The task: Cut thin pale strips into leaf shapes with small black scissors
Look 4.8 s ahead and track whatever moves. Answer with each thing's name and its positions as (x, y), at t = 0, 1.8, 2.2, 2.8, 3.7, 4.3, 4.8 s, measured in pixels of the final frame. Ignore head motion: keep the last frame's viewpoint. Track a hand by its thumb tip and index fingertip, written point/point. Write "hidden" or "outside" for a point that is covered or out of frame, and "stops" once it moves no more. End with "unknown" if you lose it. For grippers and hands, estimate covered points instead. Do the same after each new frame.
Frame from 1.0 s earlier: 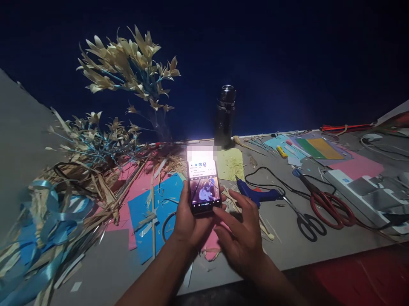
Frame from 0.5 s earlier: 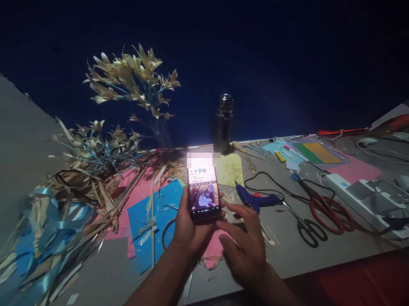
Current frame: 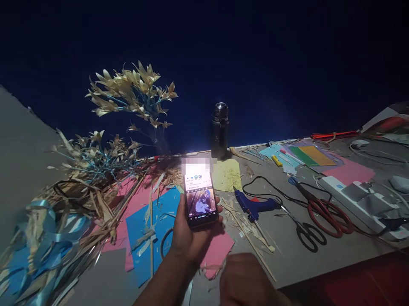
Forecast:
black smartphone with lit screen: (200, 195) (201, 197) (199, 198) (198, 194) (188, 190) (171, 178) (187, 186)
left hand: (189, 193)/(209, 190) (190, 194)/(209, 192) (191, 194)/(211, 192) (187, 193)/(204, 185) (170, 191)/(200, 185) (150, 181)/(184, 173) (171, 183)/(196, 181)

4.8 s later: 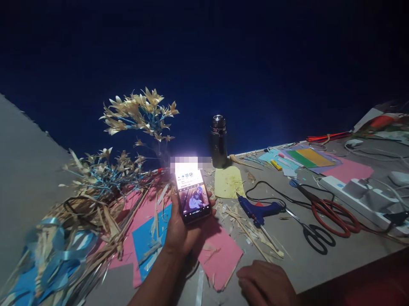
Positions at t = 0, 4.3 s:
left hand: (178, 192)/(200, 189) (231, 264)/(232, 265)
right hand: (244, 276)/(241, 284) (246, 277)/(244, 296)

